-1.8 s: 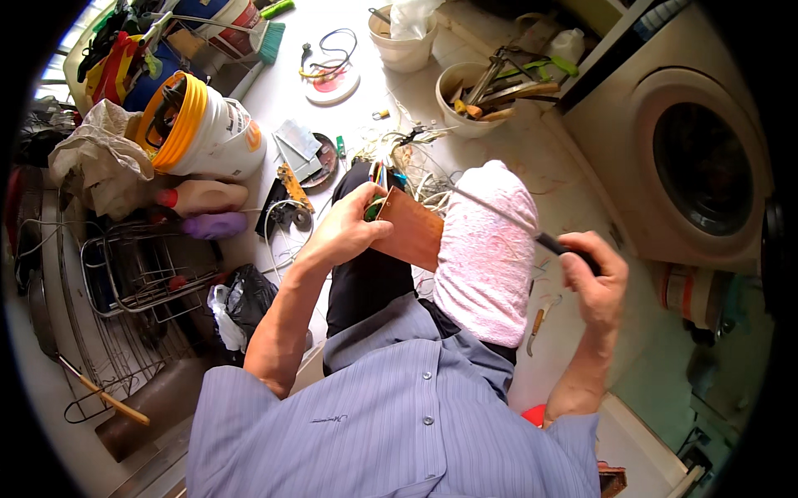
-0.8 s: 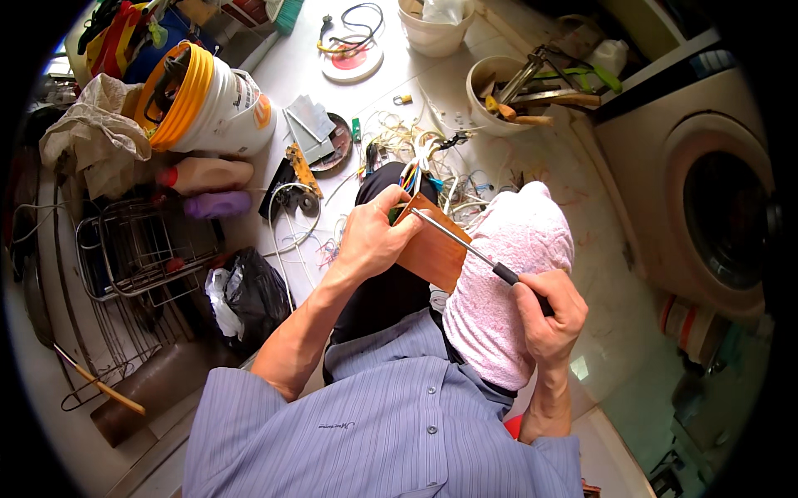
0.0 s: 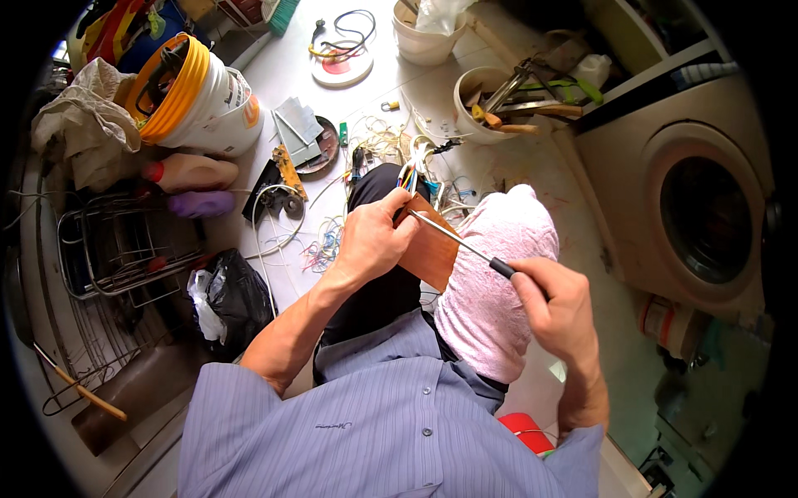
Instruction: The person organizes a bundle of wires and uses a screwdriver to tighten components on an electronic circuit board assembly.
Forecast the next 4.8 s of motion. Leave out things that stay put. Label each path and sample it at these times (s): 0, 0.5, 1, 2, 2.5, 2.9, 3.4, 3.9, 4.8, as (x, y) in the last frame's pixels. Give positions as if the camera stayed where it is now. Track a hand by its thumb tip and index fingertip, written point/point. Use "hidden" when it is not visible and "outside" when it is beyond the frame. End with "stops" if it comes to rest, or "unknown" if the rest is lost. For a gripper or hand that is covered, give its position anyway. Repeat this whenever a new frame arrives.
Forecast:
black-handled screwdriver: (485, 259) (494, 256) (492, 249) (494, 247) (501, 244) (505, 246) (505, 249) (512, 241) (512, 231)
circuit board assembly with wires: (428, 243) (427, 247) (427, 248) (412, 247) stops
left hand: (419, 218)/(407, 204) (419, 226)/(415, 209) (418, 226)/(413, 212) (397, 216)/(408, 222) (394, 225)/(409, 218) (399, 226)/(407, 218) stops
right hand: (518, 278)/(516, 266) (531, 265)/(520, 284) (536, 264)/(525, 250) (573, 230)/(557, 261) (580, 226)/(567, 257) (589, 231)/(573, 255) (596, 232)/(577, 245) (574, 231)/(592, 229) (580, 222)/(581, 218)

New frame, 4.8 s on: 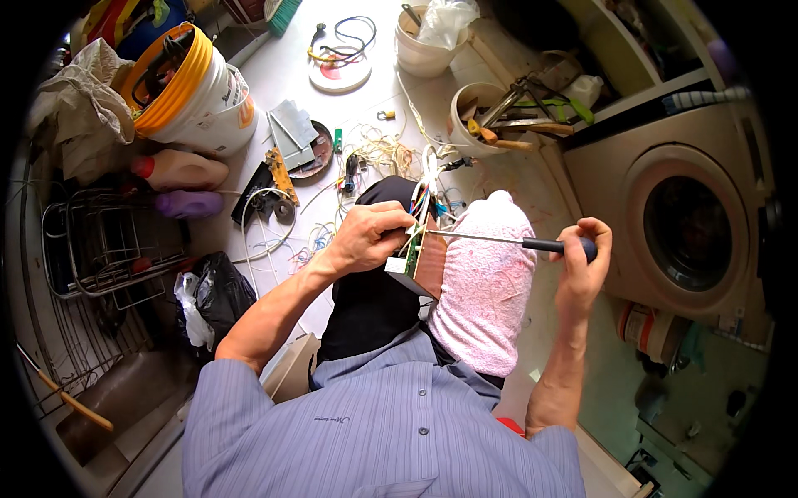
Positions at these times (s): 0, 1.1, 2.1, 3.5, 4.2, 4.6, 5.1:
right hand: (575, 235)/(575, 231) (574, 228)/(565, 236) (567, 242)/(563, 240) (573, 240)/(567, 228) (574, 236)/(568, 228) (564, 256)/(567, 224) (569, 233)/(566, 221)

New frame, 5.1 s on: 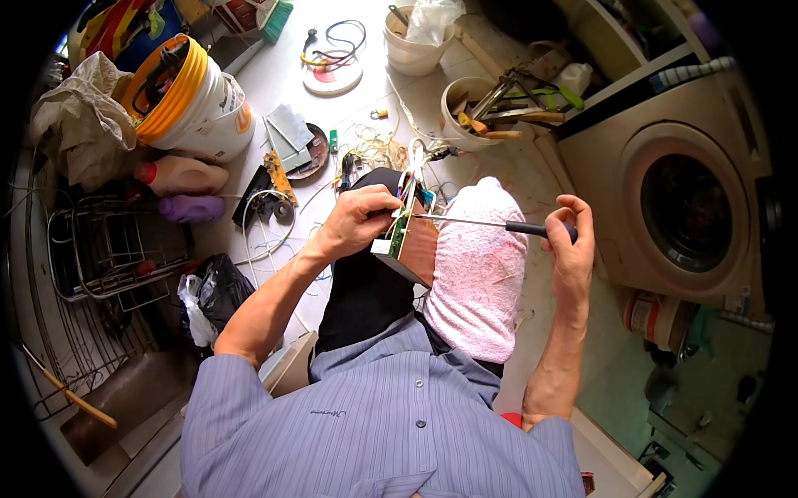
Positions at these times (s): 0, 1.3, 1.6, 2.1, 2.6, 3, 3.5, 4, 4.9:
black-handled screwdriver: (496, 224) (500, 226) (498, 225) (501, 220) (498, 221) (500, 224) (540, 227) (461, 222) (480, 220)
left hand: (388, 217)/(401, 210) (391, 220)/(401, 212) (388, 218)/(403, 211) (391, 221)/(402, 210) (392, 215)/(406, 206) (393, 217)/(406, 206) (399, 219)/(409, 208) (409, 221)/(417, 213) (407, 221)/(417, 217)
right hand: (558, 212)/(556, 201) (554, 225)/(556, 198) (551, 220)/(558, 191) (548, 215)/(550, 197) (562, 208)/(555, 196) (555, 218)/(553, 201) (597, 208)/(605, 195) (445, 223)/(444, 222) (464, 225)/(461, 228)

